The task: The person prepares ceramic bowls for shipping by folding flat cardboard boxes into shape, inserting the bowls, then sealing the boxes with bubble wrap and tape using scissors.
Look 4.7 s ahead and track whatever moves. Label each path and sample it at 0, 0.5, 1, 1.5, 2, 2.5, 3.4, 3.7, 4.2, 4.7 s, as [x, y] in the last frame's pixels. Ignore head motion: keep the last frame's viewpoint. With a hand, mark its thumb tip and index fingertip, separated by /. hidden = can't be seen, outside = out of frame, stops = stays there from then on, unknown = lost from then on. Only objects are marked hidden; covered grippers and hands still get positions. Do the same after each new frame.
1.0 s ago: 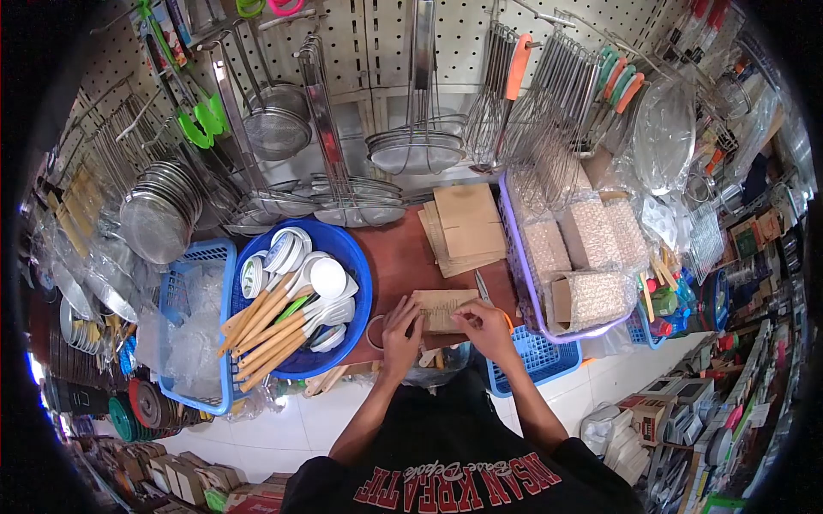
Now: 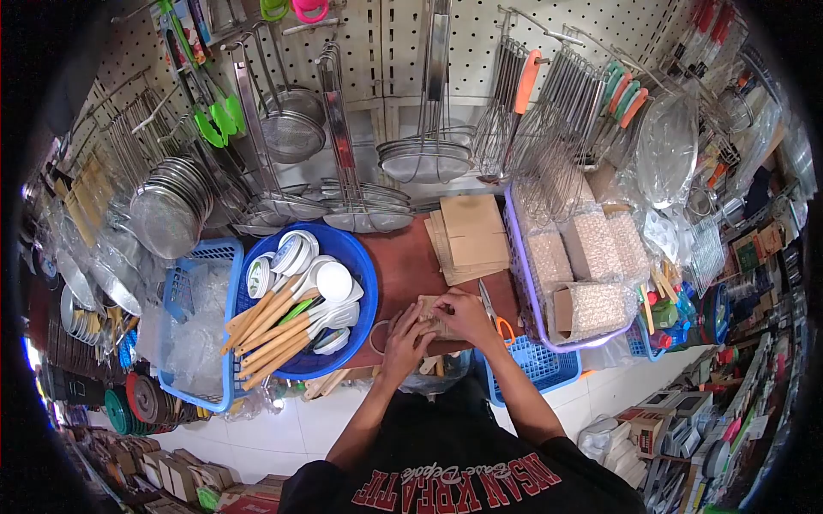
small brown cardboard box: [441, 319] [441, 318] [441, 318] [441, 318] [441, 317] [442, 316] [445, 308] [454, 338] [454, 321] [457, 313]
left hand: [433, 335]/[429, 323] [434, 334]/[430, 322] [434, 334]/[432, 318] [432, 332]/[432, 319] [433, 332]/[433, 320] [439, 336]/[429, 314] [408, 299]/[415, 298] [429, 313]/[437, 325] [418, 311]/[424, 322] [455, 324]/[450, 300]
right hand: [434, 311]/[438, 306] [435, 305]/[439, 290] [438, 302]/[440, 286] [436, 304]/[439, 285] [438, 305]/[441, 287] [443, 298]/[442, 285] [502, 322]/[505, 304] [486, 353]/[489, 311] [472, 336]/[476, 301] [473, 333]/[475, 297]

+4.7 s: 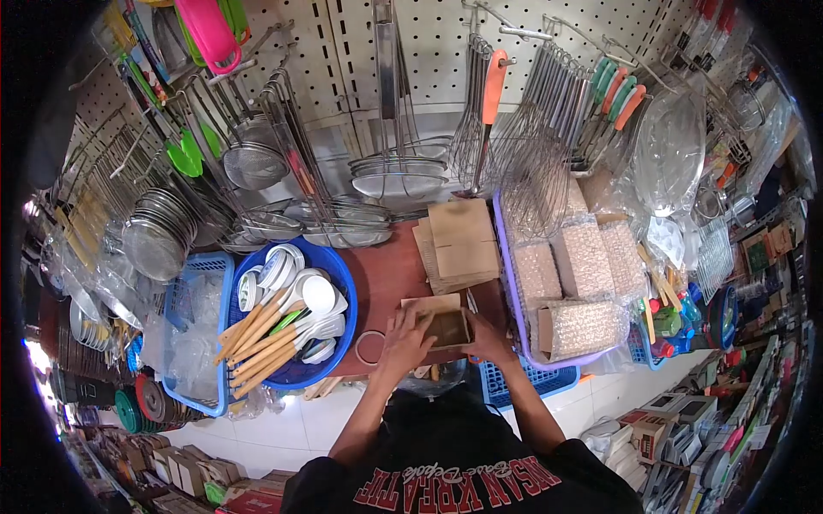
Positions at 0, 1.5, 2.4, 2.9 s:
small brown cardboard box: [438, 328] [437, 333] [434, 334] [410, 331]
left hand: [435, 339]/[431, 315] [434, 356]/[416, 315] [430, 360]/[413, 316] [319, 330]/[306, 314]
right hand: [455, 347]/[459, 310] [451, 351]/[459, 309] [455, 358]/[458, 308] [370, 339]/[367, 311]

